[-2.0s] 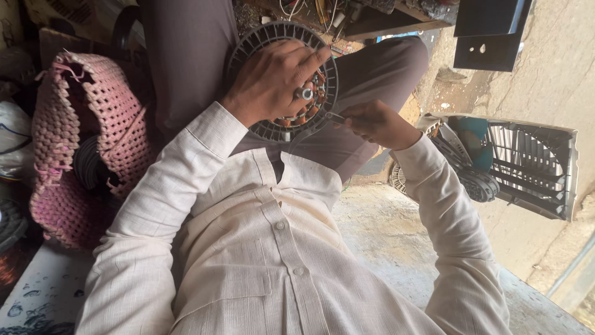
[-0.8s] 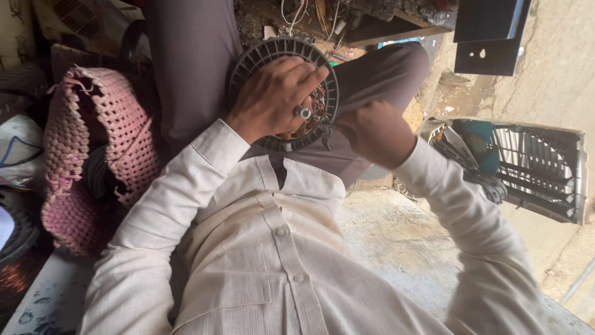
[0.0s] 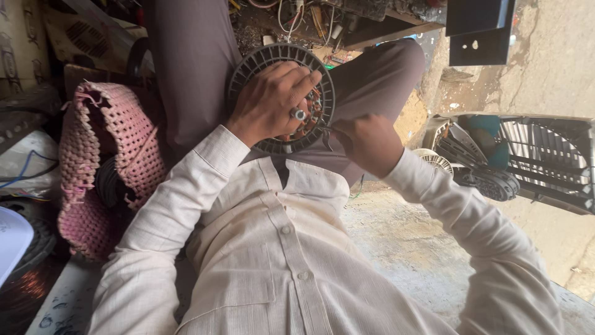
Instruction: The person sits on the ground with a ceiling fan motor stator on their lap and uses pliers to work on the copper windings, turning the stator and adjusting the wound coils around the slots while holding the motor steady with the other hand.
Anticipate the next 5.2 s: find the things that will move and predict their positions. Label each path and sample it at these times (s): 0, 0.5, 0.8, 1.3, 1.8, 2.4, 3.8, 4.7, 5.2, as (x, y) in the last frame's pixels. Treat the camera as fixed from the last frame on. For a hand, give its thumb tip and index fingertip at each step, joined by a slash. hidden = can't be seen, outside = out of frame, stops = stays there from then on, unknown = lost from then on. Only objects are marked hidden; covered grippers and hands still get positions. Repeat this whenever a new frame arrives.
blue-handled metal pliers: (335, 130) (333, 139) (331, 141) (329, 144) (324, 148) (333, 143) (333, 139) stops
right hand: (336, 137)/(333, 133) (330, 156)/(326, 131) (340, 163)/(317, 148) (325, 167)/(327, 155) (319, 156)/(327, 144) (341, 151)/(340, 146) (337, 144)/(339, 138) (343, 160)/(321, 137) (345, 161)/(319, 143)

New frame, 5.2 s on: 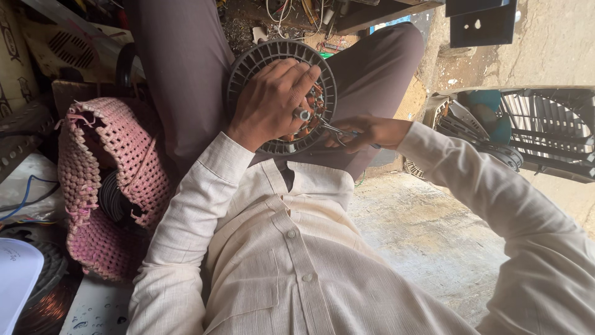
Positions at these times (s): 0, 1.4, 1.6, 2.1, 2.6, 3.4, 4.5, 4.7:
blue-handled metal pliers: (337, 131) (330, 143) (333, 139) (335, 136) (333, 132) (334, 131) (330, 136) (326, 136)
left hand: (303, 101)/(317, 68) (299, 107)/(313, 69) (300, 100)/(313, 66) (301, 99)/(314, 69) (300, 104)/(316, 66) (306, 100)/(318, 69) (297, 98)/(309, 68) (295, 98)/(304, 67)
right hand: (349, 155)/(320, 138) (327, 145)/(339, 137) (335, 146)/(342, 141) (338, 141)/(343, 140) (339, 137)/(340, 137) (335, 135)/(341, 131) (322, 142)/(323, 136) (322, 142)/(325, 138)

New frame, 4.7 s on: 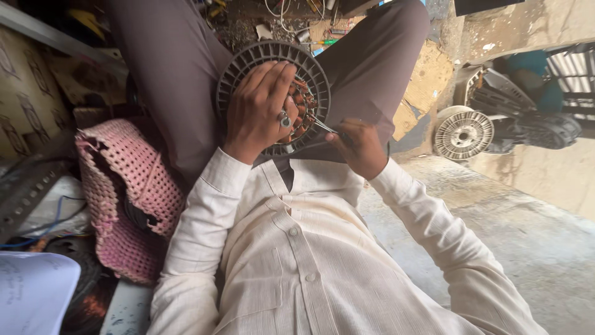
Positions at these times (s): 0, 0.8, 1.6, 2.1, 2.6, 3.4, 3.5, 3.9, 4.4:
blue-handled metal pliers: (331, 130) (335, 138) (335, 125) (336, 117) (340, 130) (338, 128) (337, 129) (336, 129) (330, 138)
left hand: (287, 97)/(291, 65) (297, 99)/(287, 49) (296, 93)/(304, 54) (295, 89)/(301, 49) (297, 98)/(303, 56) (296, 101)/(303, 57) (297, 98)/(303, 56) (298, 100)/(303, 55) (291, 97)/(299, 60)
right hand: (327, 137)/(331, 132) (334, 148)/(337, 149) (337, 131)/(336, 128) (345, 123)/(348, 119) (339, 139)/(335, 115) (333, 157)/(327, 150) (332, 160)/(328, 149) (331, 161)/(329, 151) (314, 160)/(324, 146)

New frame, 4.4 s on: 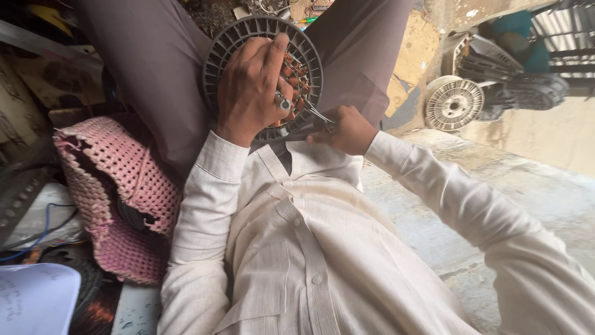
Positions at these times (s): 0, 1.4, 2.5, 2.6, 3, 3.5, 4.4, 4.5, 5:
blue-handled metal pliers: (324, 118) (318, 115) (326, 109) (327, 108) (331, 106) (335, 99) (340, 106) stops
left hand: (280, 76)/(285, 34) (270, 72)/(276, 33) (274, 76)/(279, 39) (275, 77)/(281, 40) (277, 73)/(281, 34) (288, 83)/(286, 40) (292, 80)/(291, 39) (292, 83)/(291, 40) (296, 95)/(292, 46)
right hand: (309, 142)/(318, 127) (303, 135)/(315, 121) (337, 113)/(334, 119) (339, 114)/(338, 116) (335, 109)/(337, 109) (339, 104)/(350, 98) (340, 129)/(328, 103) (343, 137)/(329, 112) (337, 139)/(333, 133)

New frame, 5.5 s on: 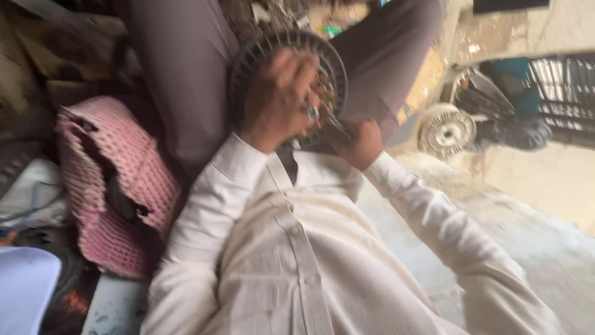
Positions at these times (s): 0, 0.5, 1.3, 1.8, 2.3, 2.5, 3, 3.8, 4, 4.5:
blue-handled metal pliers: (340, 128) (360, 115) (346, 121) (344, 129) (346, 124) (343, 122) (349, 120) (347, 113) (347, 118) (346, 122)
left hand: (308, 109)/(314, 64) (298, 86)/(305, 57) (310, 98)/(315, 33) (311, 94)/(303, 31) (311, 91)/(310, 47) (306, 89)/(307, 65) (307, 89)/(310, 61) stops
right hand: (324, 133)/(330, 130) (364, 121)/(357, 133) (350, 127)/(355, 130) (354, 135)/(350, 132) (350, 128)/(348, 126) (350, 128)/(349, 125) (344, 127)/(344, 122) (357, 121)/(358, 117) (354, 127)/(351, 120) (353, 128)/(348, 120)

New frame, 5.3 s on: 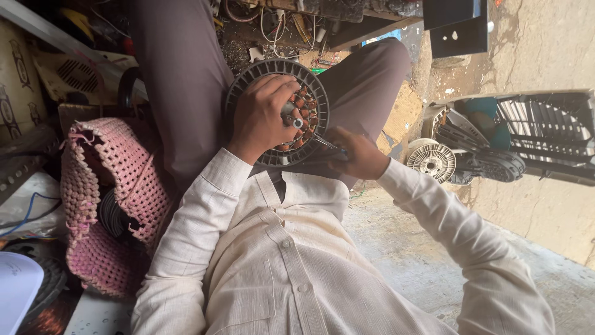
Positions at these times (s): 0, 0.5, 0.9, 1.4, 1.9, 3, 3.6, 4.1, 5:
blue-handled metal pliers: (329, 144) (328, 144) (323, 146) (323, 145) (321, 147) (317, 148) (320, 150) (324, 146) (325, 143)
left hand: (293, 112)/(297, 86) (290, 112)/(294, 85) (288, 111)/(294, 87) (287, 108)/(293, 86) (290, 110)/(295, 86) (289, 111)/(295, 89) (286, 109)/(293, 87) (284, 104)/(288, 82) (285, 102)/(289, 80)
right hand: (330, 165)/(323, 134) (334, 165)/(325, 152) (324, 156)/(317, 142) (326, 175)/(322, 137) (317, 175)/(321, 156) (313, 154)/(319, 150) (321, 163)/(330, 145) (331, 161)/(337, 159) (330, 159)/(332, 149)

